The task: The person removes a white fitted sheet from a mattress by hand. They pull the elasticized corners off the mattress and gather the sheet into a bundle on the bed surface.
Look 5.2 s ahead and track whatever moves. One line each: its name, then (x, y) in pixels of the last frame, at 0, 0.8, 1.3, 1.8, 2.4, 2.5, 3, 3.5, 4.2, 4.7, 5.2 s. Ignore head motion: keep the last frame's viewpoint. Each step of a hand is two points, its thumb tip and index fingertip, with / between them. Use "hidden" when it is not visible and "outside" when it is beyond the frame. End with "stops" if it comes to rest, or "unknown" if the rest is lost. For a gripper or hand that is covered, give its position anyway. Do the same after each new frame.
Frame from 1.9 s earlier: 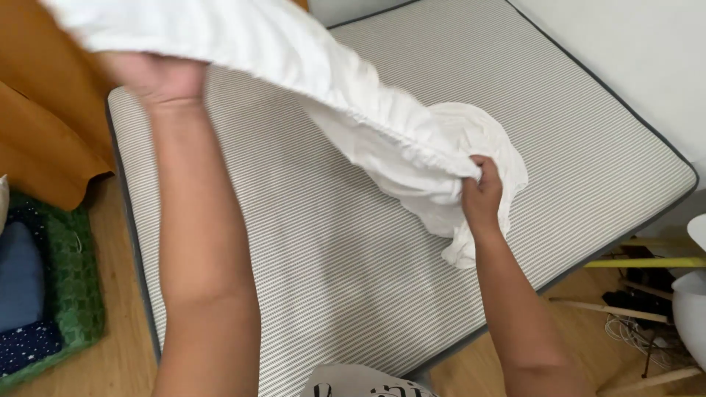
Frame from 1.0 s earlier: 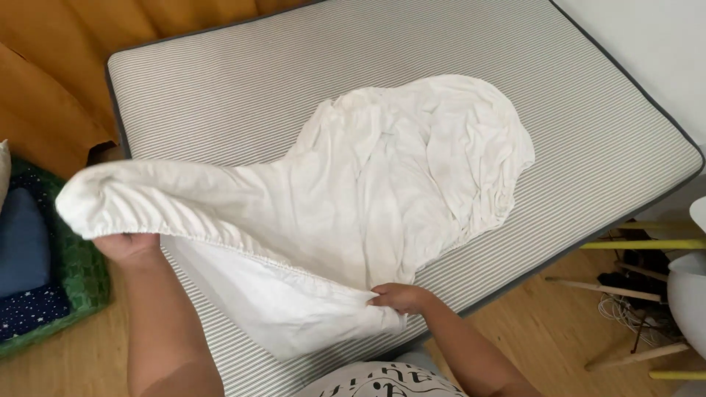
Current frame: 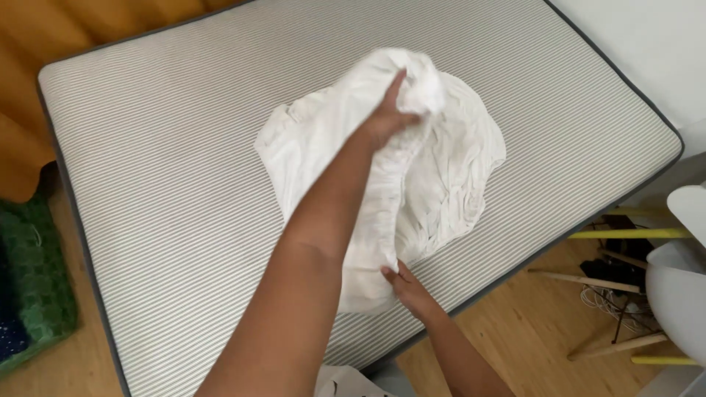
white fitted sheet: (386, 176) (387, 171) (394, 167) (398, 161) (388, 168) (387, 169) (387, 167) (386, 175) (391, 173) (384, 170) (412, 158)
left hand: (418, 119)/(403, 70) (365, 295)/(353, 276) (369, 287)/(365, 264) (365, 260)/(364, 253) (328, 299)/(346, 293) (328, 301)/(348, 295) (316, 294)/(336, 290) (330, 306)/(333, 276) (421, 237)/(423, 218) (448, 227)/(450, 205) (484, 200)/(479, 171)
right hand: (384, 267)/(383, 259) (395, 273)/(405, 245) (390, 263)/(390, 261) (380, 272)/(382, 255) (371, 283)/(368, 275) (380, 262)/(379, 254) (422, 234)/(424, 223) (418, 267)/(417, 258) (482, 186)/(480, 183) (474, 165)/(470, 168) (485, 158)/(482, 151)

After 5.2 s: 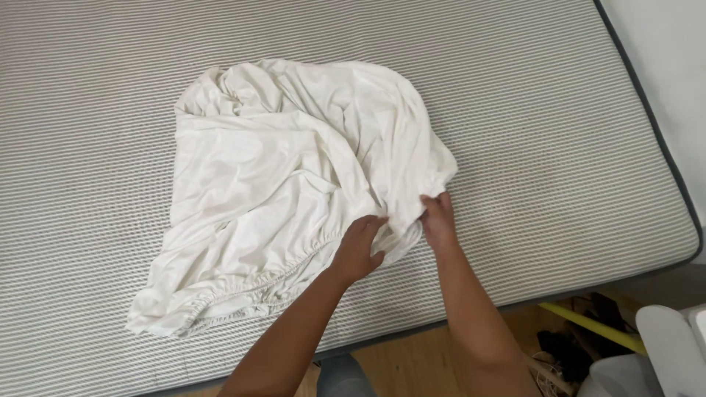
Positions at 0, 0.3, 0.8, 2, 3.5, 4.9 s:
white fitted sheet: (300, 182) (280, 186) (279, 186) (309, 178) (285, 155) (292, 160)
left hand: (381, 255)/(387, 219) (386, 231)/(374, 198) (346, 201)/(347, 186) (302, 237)/(310, 210) (271, 167)/(264, 143) (233, 190)/(242, 183)
right hand: (423, 197)/(428, 187) (376, 228)/(380, 205) (390, 184)/(381, 176) (287, 193)/(286, 191) outside/(293, 2) (350, 229)/(349, 218)

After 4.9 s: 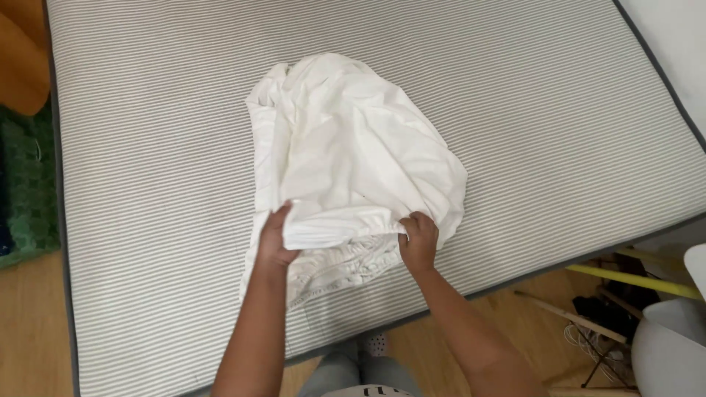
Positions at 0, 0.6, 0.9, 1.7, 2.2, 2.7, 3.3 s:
white fitted sheet: (347, 171) (334, 172) (342, 174) (345, 167) (339, 181) (328, 194) (318, 181)
left hand: (292, 205)/(295, 198) (247, 239)/(251, 237) (264, 252)/(257, 244) (279, 238)/(281, 235) (287, 193)/(282, 190) (240, 194)/(238, 177) (251, 124)/(230, 96)
right hand: (402, 234)/(401, 223) (355, 263)/(346, 252) (342, 275)/(341, 255) (287, 280)/(294, 259) (325, 296)/(324, 284) (337, 292)/(344, 275) (378, 255)/(389, 243)

